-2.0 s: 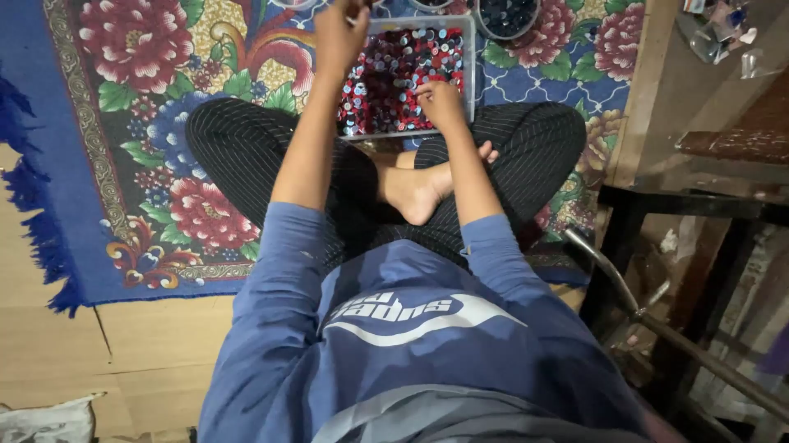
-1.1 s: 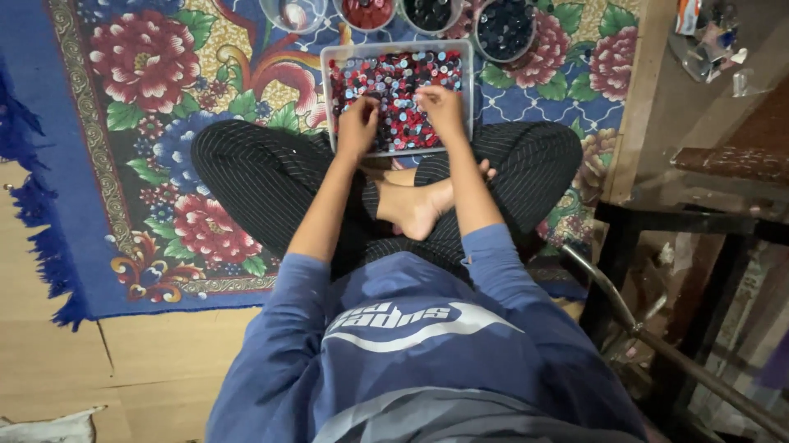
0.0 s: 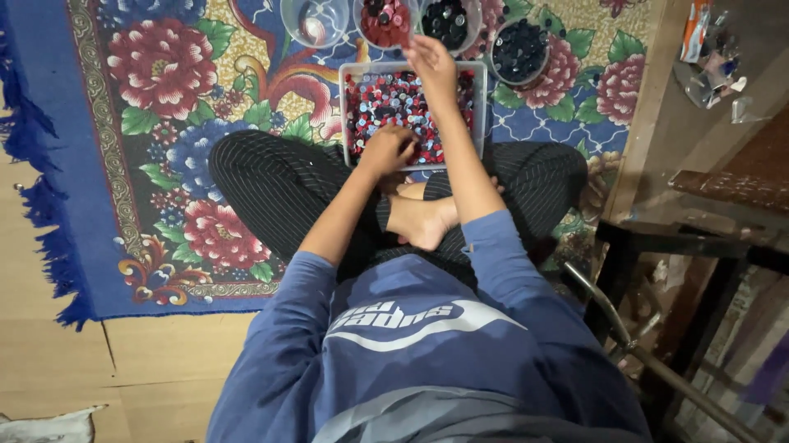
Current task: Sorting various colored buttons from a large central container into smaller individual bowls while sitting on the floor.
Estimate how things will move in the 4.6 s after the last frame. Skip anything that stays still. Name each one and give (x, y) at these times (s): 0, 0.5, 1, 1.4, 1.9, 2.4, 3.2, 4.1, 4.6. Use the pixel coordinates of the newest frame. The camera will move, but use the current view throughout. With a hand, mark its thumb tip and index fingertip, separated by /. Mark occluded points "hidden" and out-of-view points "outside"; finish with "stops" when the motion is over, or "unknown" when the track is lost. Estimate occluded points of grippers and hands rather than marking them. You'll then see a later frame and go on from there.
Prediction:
left hand: (410, 148)/(412, 139) (387, 58)/(384, 48) (383, 11)/(388, 3) (379, 24)/(381, 2) (380, 29)/(375, 16) (446, 42)/(439, 12) (387, 39)/(386, 31) (393, 135)/(388, 108) (399, 166)/(387, 129)
right hand: (409, 53)/(415, 36) (427, 117)/(423, 106) (422, 124)/(416, 111) (422, 122)/(416, 111) (419, 120)/(414, 108) (418, 124)/(415, 109) (418, 119)/(413, 108) (427, 127)/(428, 108) (406, 161)/(422, 132)

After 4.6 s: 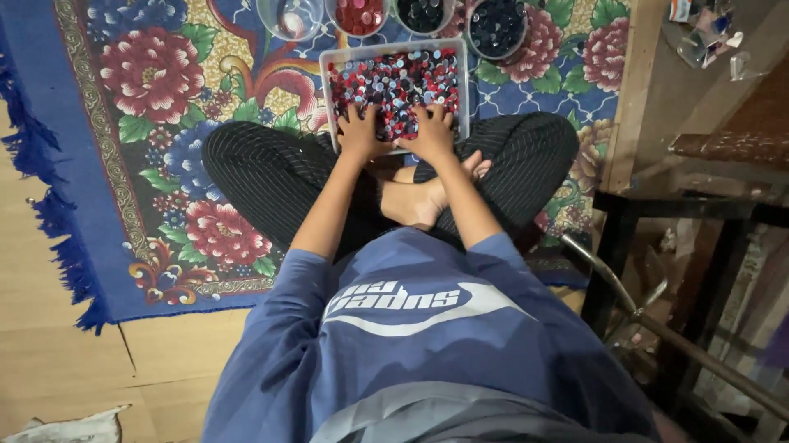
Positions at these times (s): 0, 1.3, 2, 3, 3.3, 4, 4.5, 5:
left hand: (392, 148)/(378, 110) (363, 99)/(364, 77) (377, 95)/(370, 83) (384, 94)/(380, 84) (380, 100)/(379, 88) (387, 107)/(379, 105) (401, 16)/(399, 5) (375, 124)/(379, 108)
right hand: (399, 142)/(414, 110) (436, 83)/(438, 70) (435, 88)/(432, 80) (439, 90)/(433, 77) (421, 84)/(422, 73) (423, 100)/(425, 83) (425, 95)/(426, 83) (400, 109)/(397, 84)

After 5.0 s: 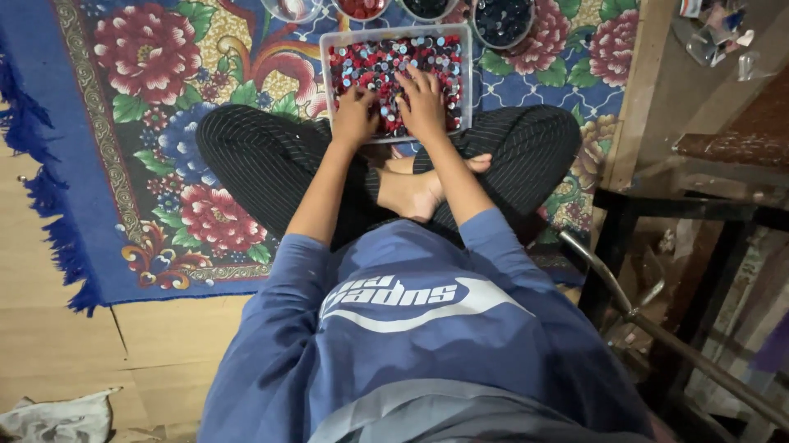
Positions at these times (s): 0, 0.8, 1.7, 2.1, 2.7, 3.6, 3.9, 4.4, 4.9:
left hand: (374, 115)/(378, 98) (375, 99)/(371, 83) (372, 88)/(372, 76) (375, 101)/(362, 78) (386, 109)/(372, 97) (387, 99)/(384, 94) (420, 32)/(408, 5) (384, 132)/(365, 91) (396, 132)/(368, 103)
right hand: (399, 100)/(396, 73) (425, 96)/(419, 84) (417, 88)/(414, 72) (436, 92)/(437, 76) (421, 117)/(433, 97) (424, 115)/(430, 97) (423, 114)/(430, 97) (424, 110)/(432, 92) (409, 119)/(427, 102)

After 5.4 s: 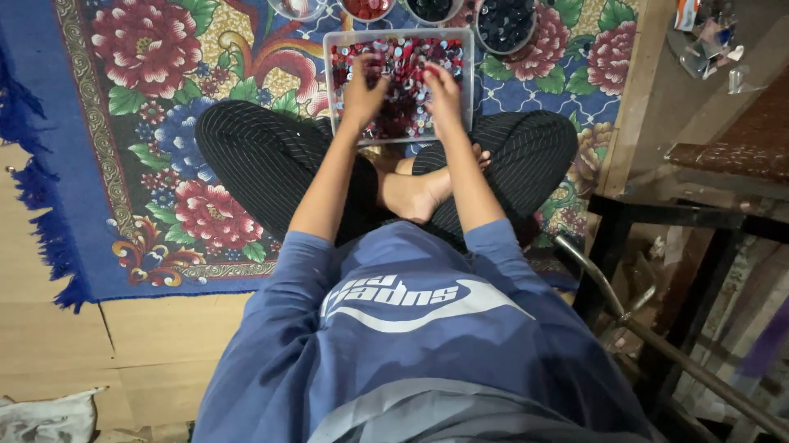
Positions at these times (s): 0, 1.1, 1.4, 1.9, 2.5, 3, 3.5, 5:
left hand: (386, 81)/(375, 56) (369, 105)/(368, 84) (369, 108)/(372, 89) (369, 107)/(372, 89) (369, 107)/(371, 87) (389, 81)/(366, 43) (387, 109)/(377, 105) (369, 80)/(366, 77)
right hand: (426, 72)/(425, 62) (391, 119)/(379, 100) (437, 94)/(431, 75) (442, 81)/(444, 74) (446, 86)/(444, 71) (446, 85)/(442, 69) (440, 88)/(436, 63) (450, 19)/outside

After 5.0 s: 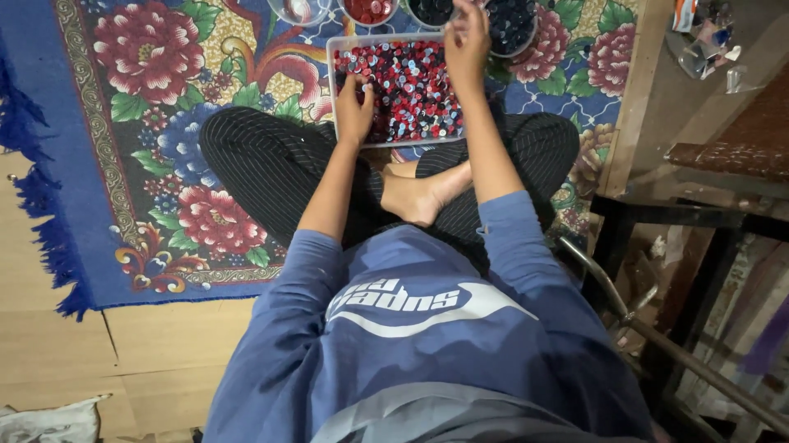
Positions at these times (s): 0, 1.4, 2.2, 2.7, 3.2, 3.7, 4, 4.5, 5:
left hand: (368, 88)/(365, 84) (386, 100)/(385, 91) (400, 110)/(399, 97) (358, 53)/(358, 49) (359, 76)/(355, 60) (309, 48)/(300, 33) (312, 65)/(315, 51) (329, 90)/(333, 66) (368, 100)/(370, 84)
right hand: (448, 26)/(454, 2) (421, 95)/(420, 86) (402, 104)/(400, 96) (405, 98)/(404, 82) (412, 94)/(410, 82) (416, 93)/(411, 85) (415, 93)/(411, 84) (458, 90)/(456, 77) (427, 101)/(419, 93)

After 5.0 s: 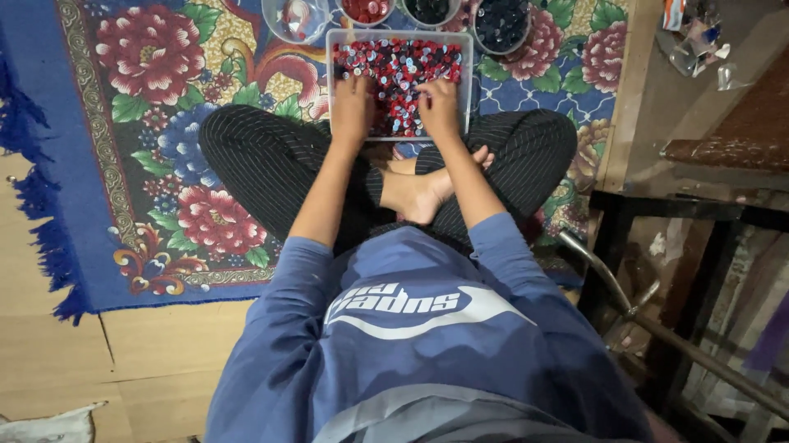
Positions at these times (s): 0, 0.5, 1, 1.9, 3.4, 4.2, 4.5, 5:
left hand: (366, 98)/(367, 82) (383, 120)/(376, 104) (389, 115)/(386, 101) (391, 109)/(392, 98) (359, 105)/(358, 100) (368, 107)/(368, 96) (384, 107)/(383, 95) (389, 109)/(388, 98)
right hand: (424, 98)/(416, 90) (395, 117)/(393, 98) (392, 110)/(391, 101) (395, 105)/(396, 94) (423, 92)/(417, 77) (414, 98)/(408, 86) (401, 100)/(400, 91) (396, 105)/(394, 97)

